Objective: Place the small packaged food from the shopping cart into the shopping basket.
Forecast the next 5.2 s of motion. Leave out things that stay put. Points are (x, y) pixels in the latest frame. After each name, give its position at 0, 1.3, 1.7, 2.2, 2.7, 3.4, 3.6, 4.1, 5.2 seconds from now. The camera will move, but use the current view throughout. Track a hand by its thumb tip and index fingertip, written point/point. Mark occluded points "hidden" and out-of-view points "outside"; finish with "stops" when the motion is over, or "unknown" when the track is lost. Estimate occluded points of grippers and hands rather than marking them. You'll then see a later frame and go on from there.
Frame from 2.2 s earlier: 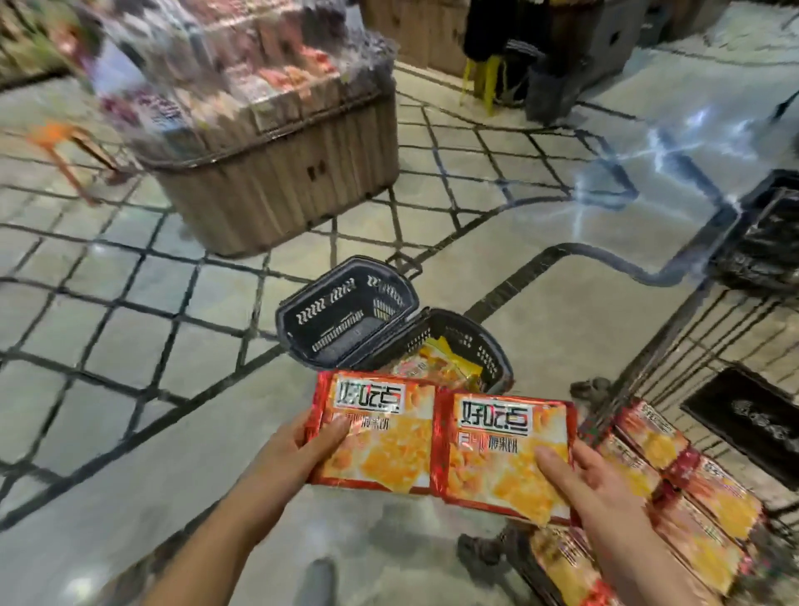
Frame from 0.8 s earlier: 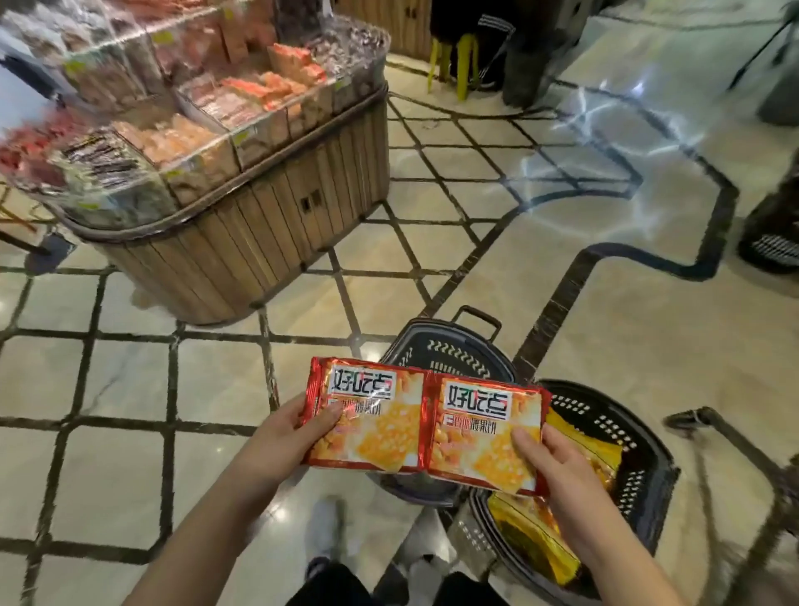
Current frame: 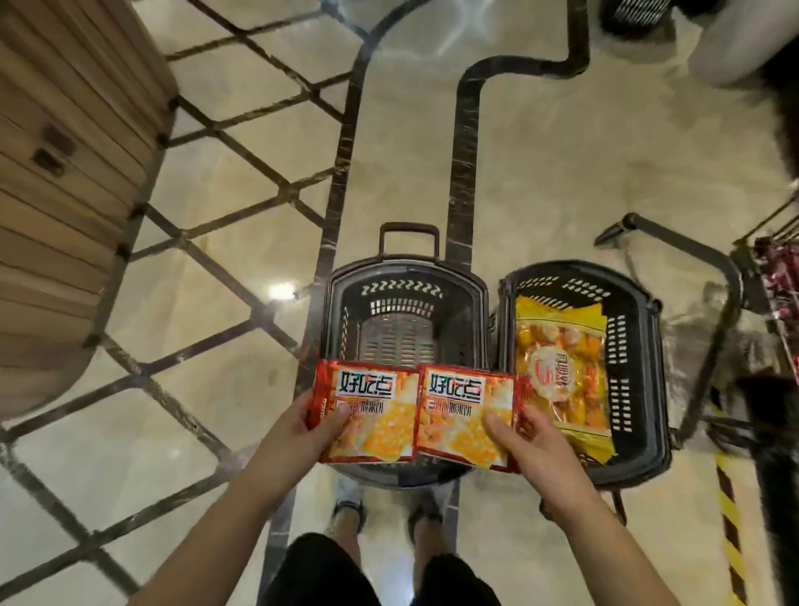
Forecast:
red and orange biscuit packet: (366, 414) (379, 409) (377, 409) (376, 408) (377, 404) (389, 417) (389, 417) hidden hidden
red and orange biscuit packet: (467, 417) (417, 413) (415, 409) (417, 407) (417, 405) (430, 415) (430, 415) hidden hidden
left hand: (353, 405)/(351, 389) (374, 405)/(365, 401) (382, 415)/(368, 413) (385, 410)/(369, 408) (387, 410)/(385, 409) (458, 339)/(465, 268) (574, 354)/(614, 236) outside outside
right hand: (484, 416)/(487, 403) (426, 410)/(434, 410) (422, 417)/(436, 407) (424, 416)/(438, 400) (420, 415)/(426, 409) (476, 344)/(500, 285) (609, 354)/(655, 258) unknown

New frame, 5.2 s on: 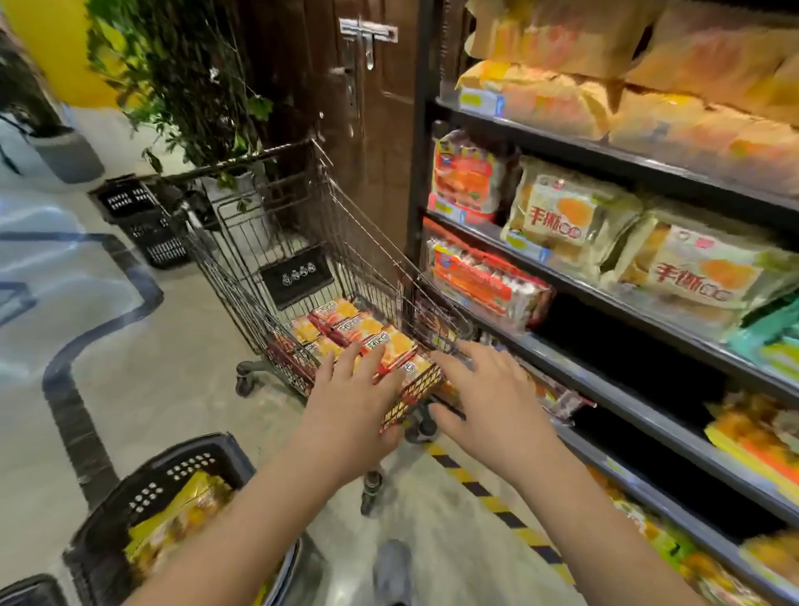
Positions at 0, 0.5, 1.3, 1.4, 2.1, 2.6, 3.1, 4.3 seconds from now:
red and orange biscuit packet: (370, 405) (370, 405) (370, 405) (370, 405) (378, 407) (385, 398) (365, 339) outside
red and orange biscuit packet: (418, 375) (418, 375) (418, 375) (418, 375) (417, 380) (420, 377) (411, 323) outside
left hand: (407, 418)/(408, 358) (375, 344)/(363, 311) (391, 343)/(368, 337) (386, 355)/(364, 354) (389, 393)/(370, 426) (385, 403)/(381, 409) (362, 339)/(355, 344) outside
right hand: (429, 399)/(430, 346) (402, 324)/(397, 299) (404, 328)/(391, 320) (406, 337)/(394, 330) (416, 365)/(426, 357) (417, 362)/(426, 362) (411, 304)/(413, 310) outside

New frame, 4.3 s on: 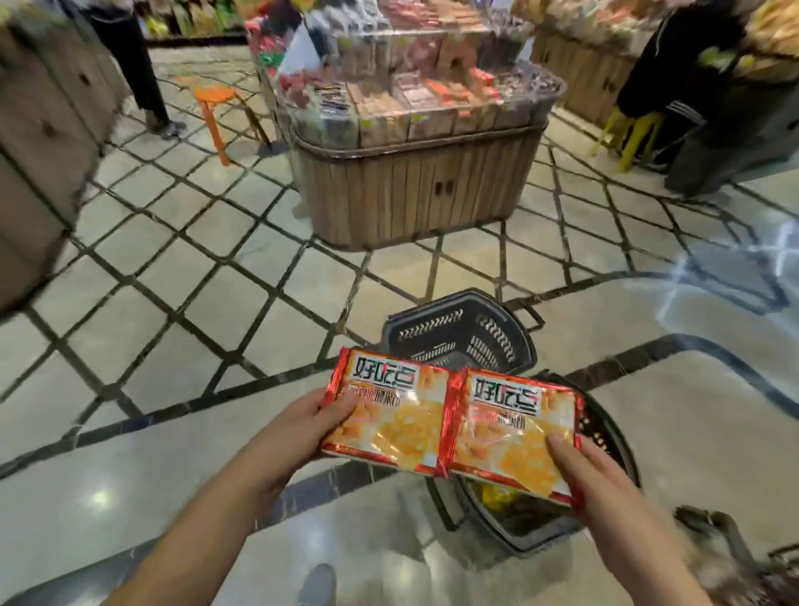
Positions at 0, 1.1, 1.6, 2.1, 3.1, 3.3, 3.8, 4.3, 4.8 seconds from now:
red and orange biscuit packet: (390, 410) (423, 220) (428, 234) (428, 328) (416, 368) (415, 370) (418, 364) (446, 322) hidden
red and orange biscuit packet: (514, 432) (476, 257) (452, 276) (444, 355) (430, 394) (429, 397) (430, 393) (434, 379) (434, 379)
left hand: (357, 389)/(370, 393) (413, 212)/(419, 223) (428, 230)/(432, 239) (428, 324)/(426, 326) (409, 368)/(413, 363) (409, 371)/(411, 361) (413, 367)/(419, 361) (472, 334)/(496, 330) (488, 323)/(529, 333)
right hand: (543, 434)/(531, 430) (491, 253)/(495, 263) (458, 271)/(465, 284) (447, 353)/(452, 358) (431, 396)/(436, 401) (431, 397)/(435, 405) (429, 390)/(441, 402) (469, 346)/(493, 355) (498, 339)/(537, 366)

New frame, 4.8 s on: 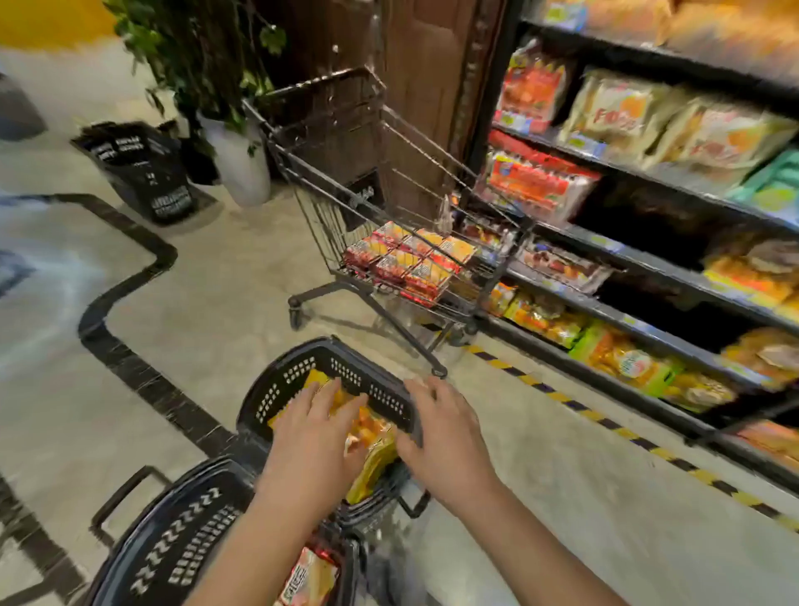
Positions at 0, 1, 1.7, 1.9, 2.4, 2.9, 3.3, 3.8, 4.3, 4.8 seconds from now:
red and orange biscuit packet: (427, 277) (427, 277) (427, 277) (427, 277) (427, 277) (427, 277) (430, 278) (434, 272) (440, 229) (453, 191)
red and orange biscuit packet: (453, 254) (453, 254) (453, 254) (453, 254) (453, 254) (453, 254) (453, 255) (454, 256) (465, 212) (474, 166)
left hand: (366, 453)/(361, 398) (689, 324)/(668, 285) (536, 208)/(517, 195) (512, 202)/(492, 191) (483, 215)/(459, 212) (444, 253)/(436, 273) (431, 272)/(428, 289) (435, 266)/(432, 278) (439, 224)/(434, 231) (457, 183)/(445, 191)
right hand: (395, 425)/(408, 373) (733, 320)/(729, 276) (562, 198)/(550, 181) (531, 190)/(518, 177) (492, 194)/(476, 188) (472, 227)/(458, 225) (462, 243)/(455, 233) (458, 241)/(463, 248) (471, 193)/(470, 199) (488, 138)/(476, 152)

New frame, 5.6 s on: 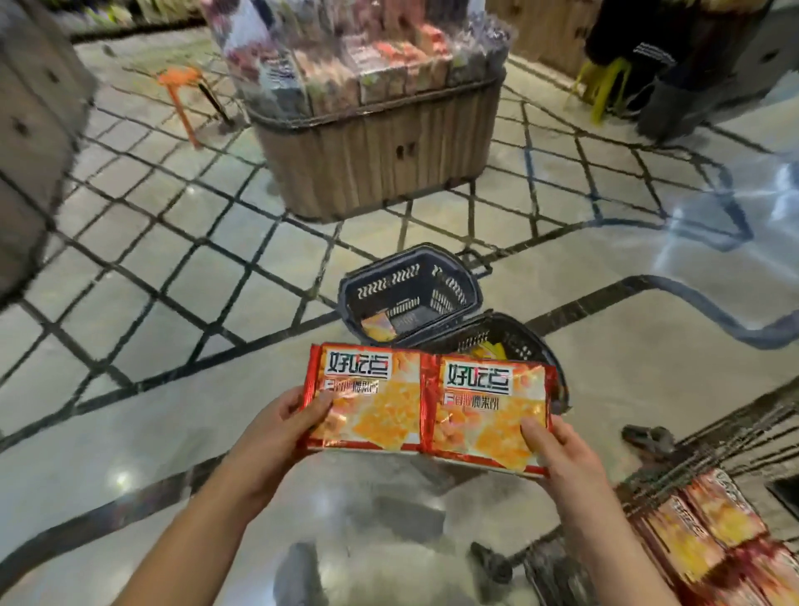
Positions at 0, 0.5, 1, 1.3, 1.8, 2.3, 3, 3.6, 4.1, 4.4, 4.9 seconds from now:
red and orange biscuit packet: (366, 399) (167, 338) (213, 237) (260, 185) (327, 164) (350, 189) (380, 293) (380, 316) (379, 317) (378, 317) (378, 307)
red and orange biscuit packet: (488, 412) (289, 347) (296, 252) (333, 207) (369, 201) (374, 225) (395, 316) (391, 344) (392, 339) (391, 338) (389, 327)
left hand: (335, 396)/(345, 393) (137, 336)/(159, 335) (188, 232)/(203, 237) (241, 180)/(253, 187) (319, 155)/(327, 165) (346, 182)/(350, 190) (379, 288)/(378, 289) (376, 310)/(376, 308) (373, 317)/(374, 312) (372, 318)/(375, 314) (389, 288)/(407, 282)
right hand: (520, 419)/(514, 414) (304, 346)/(312, 346) (309, 251)/(311, 256) (347, 207)/(346, 214) (376, 200)/(384, 212) (377, 226)/(385, 235) (397, 317)/(400, 324) (396, 349)/(394, 356) (393, 344)/(401, 353) (393, 343)/(399, 352) (394, 298)/(416, 301)

